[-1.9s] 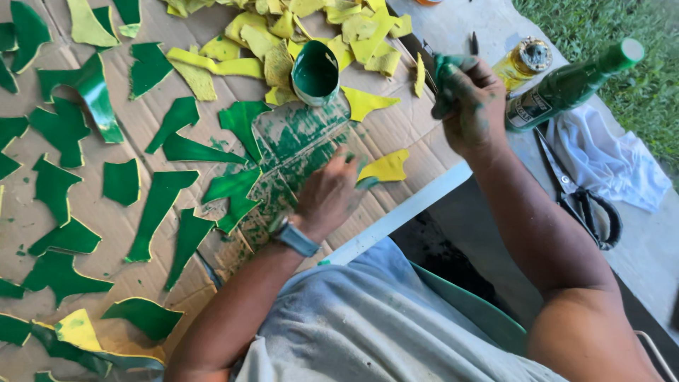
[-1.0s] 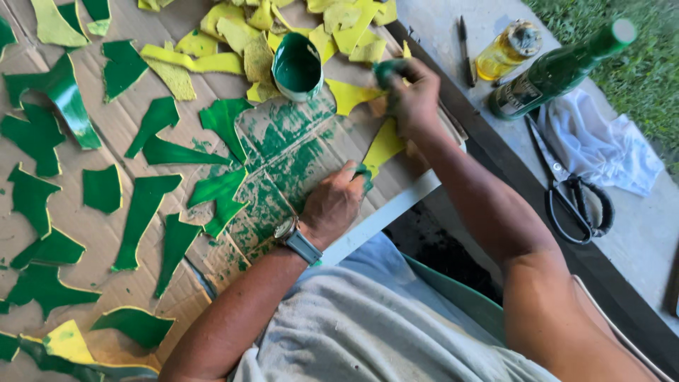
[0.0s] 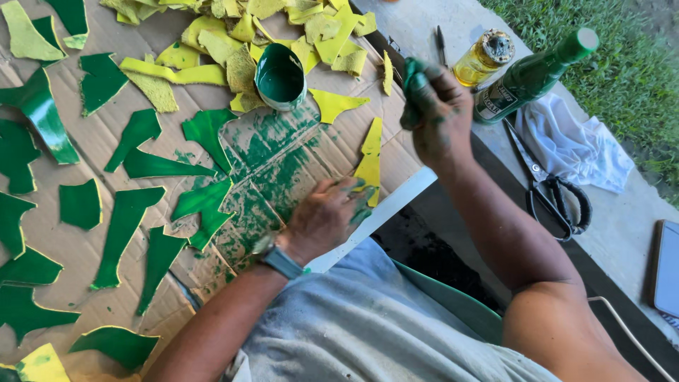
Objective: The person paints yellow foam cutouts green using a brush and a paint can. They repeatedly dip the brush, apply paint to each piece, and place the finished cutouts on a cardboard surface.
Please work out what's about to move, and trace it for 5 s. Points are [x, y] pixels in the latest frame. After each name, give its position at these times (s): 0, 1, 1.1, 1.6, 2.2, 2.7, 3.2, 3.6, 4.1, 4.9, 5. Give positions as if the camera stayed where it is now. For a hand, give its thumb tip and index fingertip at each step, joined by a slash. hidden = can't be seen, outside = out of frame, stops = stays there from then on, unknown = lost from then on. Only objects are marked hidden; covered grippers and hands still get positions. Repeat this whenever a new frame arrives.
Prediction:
long tapered foam cutout: [370, 161] [370, 146] [376, 159] [396, 170] [368, 170] [383, 169] [308, 157] [306, 165] [308, 187] [300, 166] [300, 166]
green-soaked sponge paint applicator: [412, 74] [366, 75] [388, 67] [474, 42] [367, 119] [406, 53] [268, 85] [287, 74] [308, 159] [312, 145] [315, 140]
left hand: [353, 206]/[360, 192] [384, 197]/[365, 179] [394, 165]/[371, 141] [380, 206]/[378, 185] [344, 216]/[354, 202] [345, 204]/[351, 187] [309, 218]/[311, 211] [293, 228]/[297, 206] [296, 227]/[296, 206] [293, 222]/[289, 192] [295, 222]/[288, 192]
right hand: [416, 84]/[410, 73] [371, 73]/[372, 56] [397, 65]/[398, 48] [483, 44]/[493, 25] [371, 120]/[365, 115] [414, 51]/[406, 43] [278, 79]/[271, 83] [303, 89]/[296, 74] [314, 161]/[309, 157] [317, 161]/[309, 154] [318, 152]/[313, 146]

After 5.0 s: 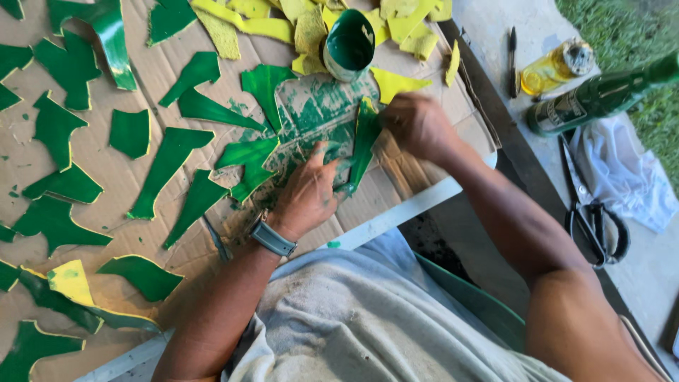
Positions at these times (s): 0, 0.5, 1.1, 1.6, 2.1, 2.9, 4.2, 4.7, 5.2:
long tapered foam cutout: [364, 139] [367, 152] [371, 133] [366, 138] [367, 145] [368, 133] [371, 135] [371, 141] [371, 142]
green-soaked sponge paint applicator: [382, 118] [369, 115] [362, 176] [391, 110] [385, 109] [358, 175] [373, 177] [390, 107] [394, 86]
left hand: [344, 193]/[345, 162] [342, 193]/[345, 162] [331, 184]/[340, 151] [338, 194]/[338, 147] [342, 195]/[337, 149] [337, 191]/[339, 145] [340, 193]/[331, 144] [331, 192]/[328, 144] [343, 193]/[336, 147]
right hand: [382, 130]/[378, 123] [374, 111]/[371, 106] [378, 185]/[373, 177] [391, 128]/[386, 121] [379, 117]/[378, 113] [377, 162]/[373, 159] [381, 179]/[375, 169] [393, 112]/[390, 102] [395, 98]/[390, 91]

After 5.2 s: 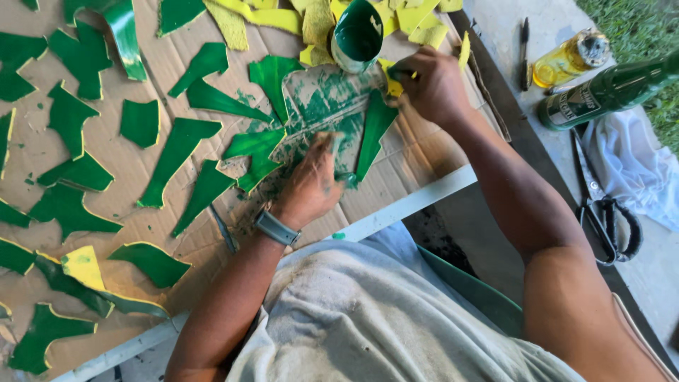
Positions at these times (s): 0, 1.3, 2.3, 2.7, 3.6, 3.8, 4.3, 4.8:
long tapered foam cutout: [375, 129] [316, 110] [327, 103] stops
small triangular foam cutout: [393, 81] [393, 81] [457, 119] [460, 121] [478, 109] [481, 119] [549, 184] [431, 126]
green-soaked sponge paint applicator: [397, 72] [453, 67] [520, 45] [446, 85] [481, 36] [511, 49] [592, 26] [426, 96]
left hand: [346, 180]/[339, 134] [319, 166]/[293, 150] [431, 113]/[438, 100] [431, 161]/[430, 149] [445, 146]/[443, 129] [465, 111]/[459, 111] [454, 167]/[461, 147] [398, 162]/[403, 151]
right hand: [398, 84]/[394, 77] [455, 74]/[458, 67] [527, 48]/[525, 53] [446, 83]/[443, 82] [485, 31]/[485, 27] [520, 51]/[523, 45] [597, 26]/[602, 21] [433, 94]/[433, 80]

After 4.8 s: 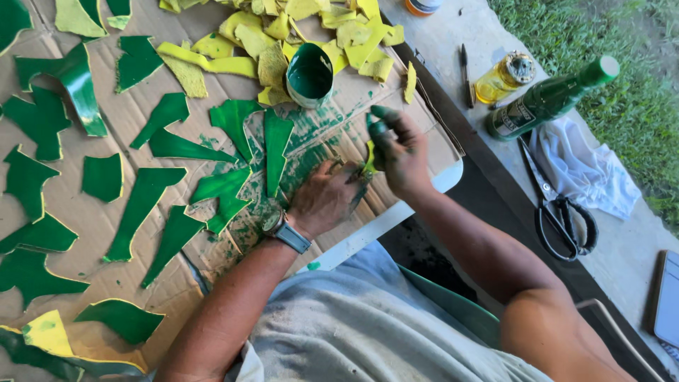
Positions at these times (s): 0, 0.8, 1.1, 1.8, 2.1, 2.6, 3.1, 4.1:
small triangular foam cutout: [369, 161] [378, 156] [376, 156] [373, 155] [374, 148] [375, 138] [377, 128] [354, 207]
green-soaked sponge paint applicator: [375, 126] [409, 84] [451, 72] [434, 80] [356, 120] [352, 117] [439, 77] [498, 30]
left hand: [356, 192]/[360, 180] [357, 180]/[359, 177] [388, 161]/[389, 157] [345, 178]/[350, 158] [351, 179]/[353, 177] [350, 183]/[354, 179] [378, 160]/[384, 157] [333, 222]/[337, 213]
right hand: [380, 124]/[379, 111] [410, 75]/[423, 54] [451, 75]/[465, 56] [438, 77]/[447, 57] [362, 115]/[370, 93] [366, 103]/[378, 80] [441, 74]/[454, 54] [515, 18]/[514, 18]

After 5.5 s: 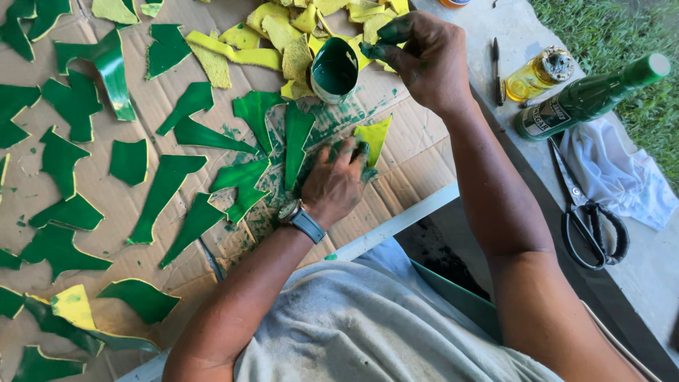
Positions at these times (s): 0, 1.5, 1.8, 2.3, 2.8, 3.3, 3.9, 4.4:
small triangular foam cutout: [373, 138] [373, 138] [374, 140] [373, 140] [380, 143] [379, 133] [378, 134] [377, 152]
green-soaked sponge paint applicator: [372, 49] [364, 65] [324, 67] [381, 127] [382, 127] [374, 153] [373, 163] [374, 135]
left hand: [368, 176]/[362, 147] [357, 181]/[365, 165] [352, 183]/[362, 163] [356, 179]/[368, 163] [356, 181]/[358, 154] [342, 170]/[355, 148] [352, 171]/[350, 126] [356, 174]/[348, 127]
right hand: [380, 48]/[385, 38] [366, 78]/[370, 60] [333, 64]/[329, 54] [376, 128]/[373, 124] [391, 131]/[388, 125] [381, 158]/[380, 152] [386, 158]/[386, 152] [377, 133]/[375, 128]

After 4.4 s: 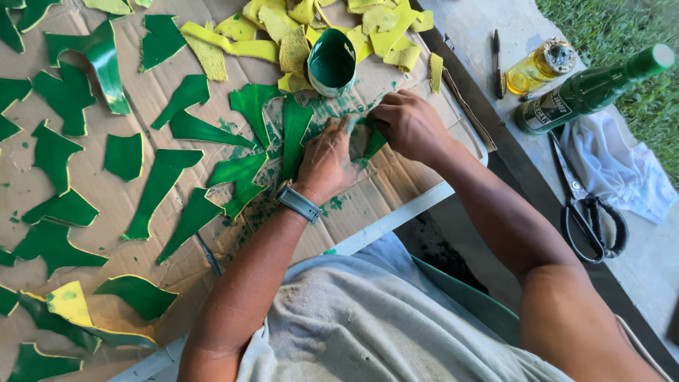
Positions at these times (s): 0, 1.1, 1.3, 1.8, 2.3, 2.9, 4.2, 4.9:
small triangular foam cutout: [375, 138] [378, 122] stops
green-soaked sponge paint applicator: [372, 120] [374, 145] [378, 142] [373, 148] [412, 109] [404, 111] [415, 101] [388, 94]
right hand: [375, 118]/[373, 113] [381, 148]/[379, 143] [378, 149]/[377, 145] [387, 145]/[383, 137] [404, 115]/[402, 112] [395, 121]/[394, 116] [401, 106]/[410, 95] [384, 102]/[393, 86]

